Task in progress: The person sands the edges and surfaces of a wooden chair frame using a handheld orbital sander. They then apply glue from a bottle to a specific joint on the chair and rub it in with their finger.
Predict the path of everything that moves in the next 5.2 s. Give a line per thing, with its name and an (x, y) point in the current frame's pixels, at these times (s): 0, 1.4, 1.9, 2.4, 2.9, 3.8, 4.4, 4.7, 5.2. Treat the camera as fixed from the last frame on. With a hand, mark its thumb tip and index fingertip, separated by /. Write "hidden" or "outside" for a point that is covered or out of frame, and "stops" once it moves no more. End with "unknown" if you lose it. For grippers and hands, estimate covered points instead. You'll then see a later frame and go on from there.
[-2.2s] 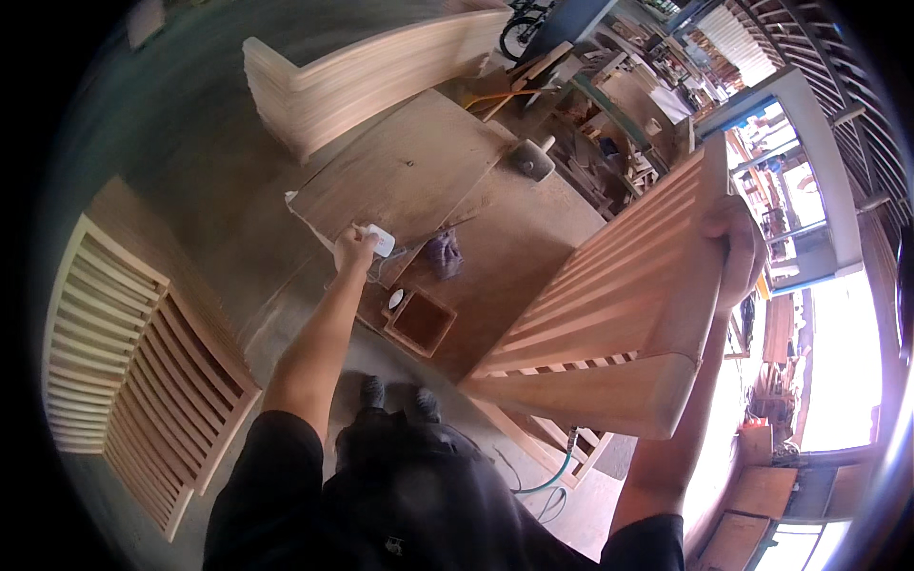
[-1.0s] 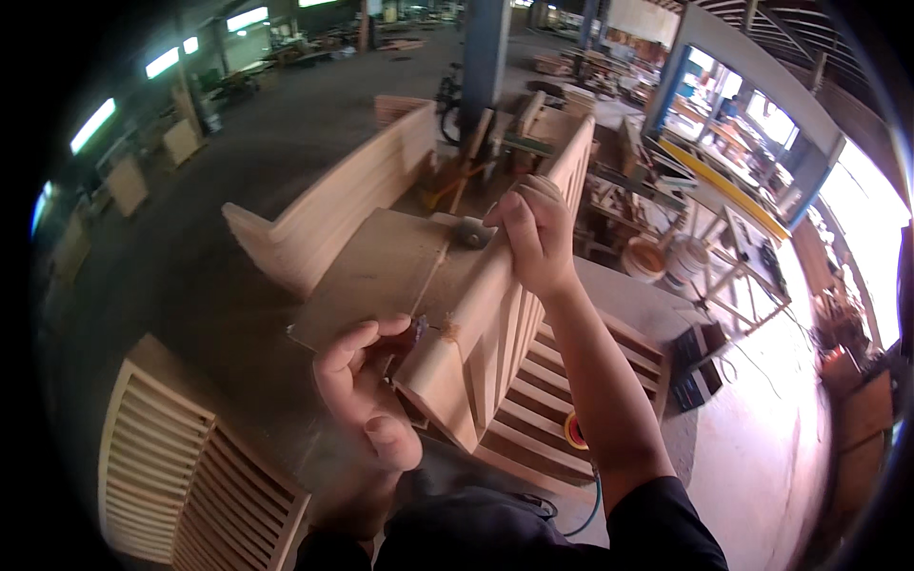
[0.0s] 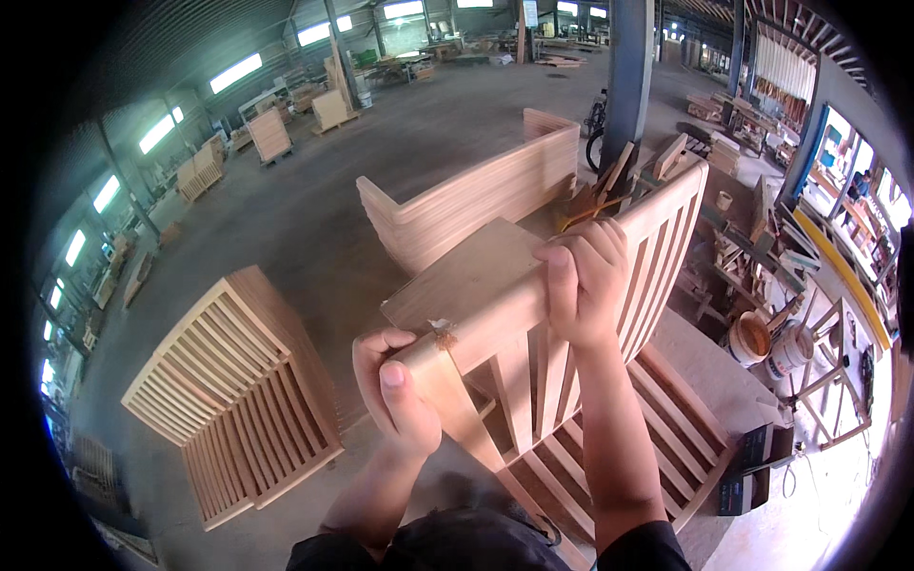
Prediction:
slatted wooden chair frame: (564, 364) (561, 371) (516, 411) (521, 387) (533, 371) (563, 387) (562, 382) (560, 380) (509, 390)
left hand: (385, 369)/(408, 344) (450, 380)/(442, 332) (432, 387)/(432, 387) (485, 404)/(485, 406) (461, 382)/(462, 381) (428, 329)/(428, 324) (432, 327)/(429, 323) (432, 324)/(426, 324) (441, 375)/(435, 373)
right hand: (553, 250)/(550, 258) (560, 250)/(555, 256) (591, 238)/(575, 241) (587, 248)/(576, 252) (573, 249)/(563, 254) (558, 251)/(552, 257) (555, 252)/(550, 258) (557, 250)/(551, 257) (573, 242)/(558, 245)

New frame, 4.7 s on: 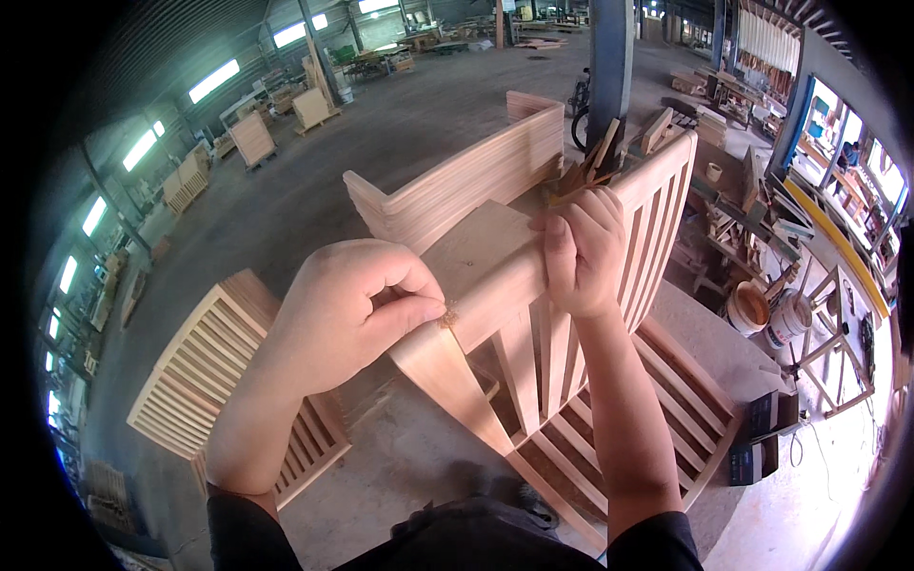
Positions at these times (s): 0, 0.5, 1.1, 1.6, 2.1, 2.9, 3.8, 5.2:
slatted wooden chair frame: (564, 354) (514, 369) (535, 360) (554, 366) (559, 367) (561, 366) (559, 368) (521, 388)
left hand: (430, 305)/(425, 305) (442, 362)/(435, 361) (375, 334)/(388, 295) (443, 347)/(424, 311) (444, 351)/(428, 307) (445, 352)/(436, 307) (442, 346)/(425, 305) (394, 363)/(400, 372)
right hand: (551, 222)/(546, 231) (567, 213)/(551, 218) (565, 215)/(555, 226) (554, 223)/(547, 230) (551, 224)/(545, 231) (551, 222)/(546, 232) (550, 221)/(544, 232) (594, 218)/(576, 219)

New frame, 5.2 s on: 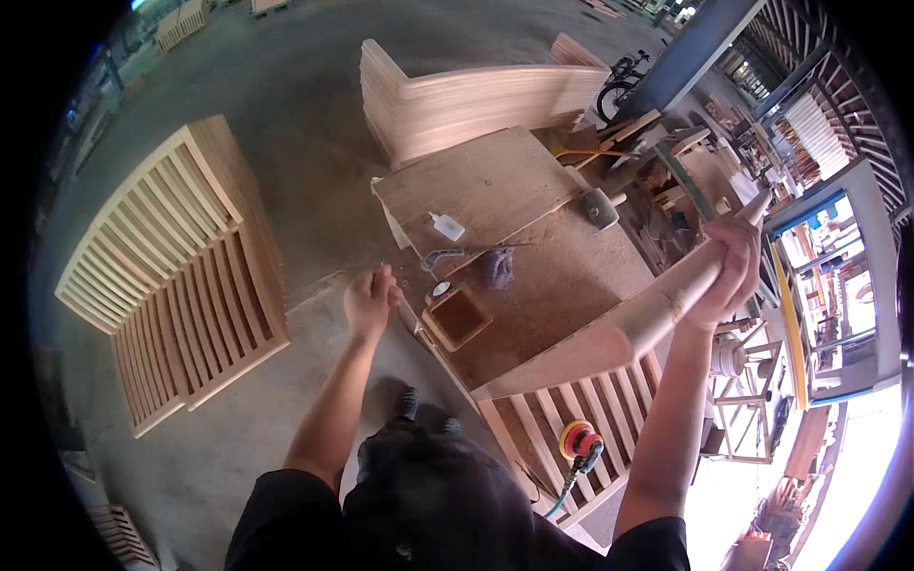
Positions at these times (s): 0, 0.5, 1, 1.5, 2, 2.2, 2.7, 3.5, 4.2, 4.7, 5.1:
white plastic glue bottle: (448, 227) (452, 233) (452, 224) (454, 141) (560, 176) (580, 189) (595, 179) (634, 185) (657, 179) (667, 187) (670, 191)
slatted wooden chair frame: (593, 364) (612, 322) (620, 331) (636, 348) (641, 359) (646, 362) (651, 361) (654, 361) stops
left hand: (389, 269)/(392, 281) (448, 233)/(426, 232) (450, 209)/(440, 214) (482, 143)/(483, 98) (631, 216)/(647, 140) (646, 227)/(671, 156) (665, 234)/(697, 130) (700, 236)/(749, 143) (722, 236)/(764, 129) (721, 232)/(778, 148) (727, 233)/(777, 154)
right hand: (743, 250)/(713, 231) (747, 258)/(718, 249) (737, 266)/(715, 259) (723, 238)/(699, 233) (714, 233)/(695, 232) stops

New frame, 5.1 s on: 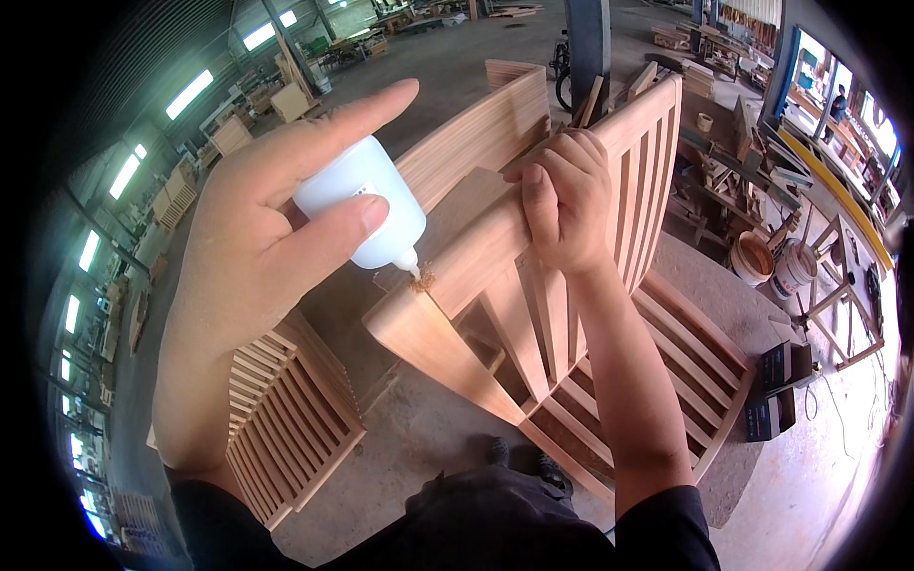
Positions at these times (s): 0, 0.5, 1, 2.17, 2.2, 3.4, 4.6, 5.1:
white plastic glue bottle: (364, 206) (368, 204) hidden (419, 292) (428, 289) (425, 298) stops
slatted wooden chair frame: (560, 325) (562, 325) (554, 323) (522, 312) (527, 317) (617, 365) (616, 356) (585, 336)
red and orange orbital sander: (614, 438) (614, 438) (614, 438) (614, 438) (614, 438) (636, 428) stops
left hand: (366, 210)/(395, 99) (370, 207)/(399, 99) (348, 216)/(353, 121) (427, 278)/(428, 282) (421, 273)/(425, 276) (413, 300)/(415, 288) (394, 297)/(402, 290) (453, 311)/(445, 302)
right hand: (528, 172)/(525, 183) (530, 172)/(525, 183) (530, 173)/(525, 183) (588, 173)/(578, 183) (580, 173)/(571, 182) (627, 436)/(653, 419) (696, 446)/(707, 444) (697, 442)/(697, 436)

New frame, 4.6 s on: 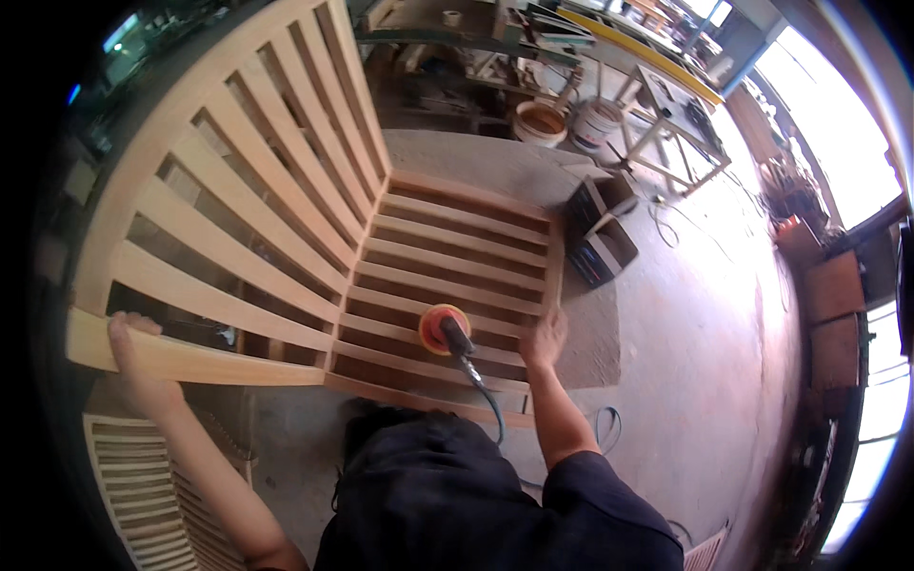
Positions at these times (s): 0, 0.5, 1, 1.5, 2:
slatted wooden chair frame: (350, 271) (315, 266) (287, 266) (294, 265) (323, 260)
left hand: (119, 324)/(130, 314) (153, 309)/(152, 305) (146, 283)/(144, 271) (143, 283)/(146, 273) (147, 307)/(149, 302)
right hand: (533, 319)/(545, 312) (526, 315)/(529, 309) (439, 290)/(450, 283) (458, 290)/(469, 283) (537, 313)/(544, 310)

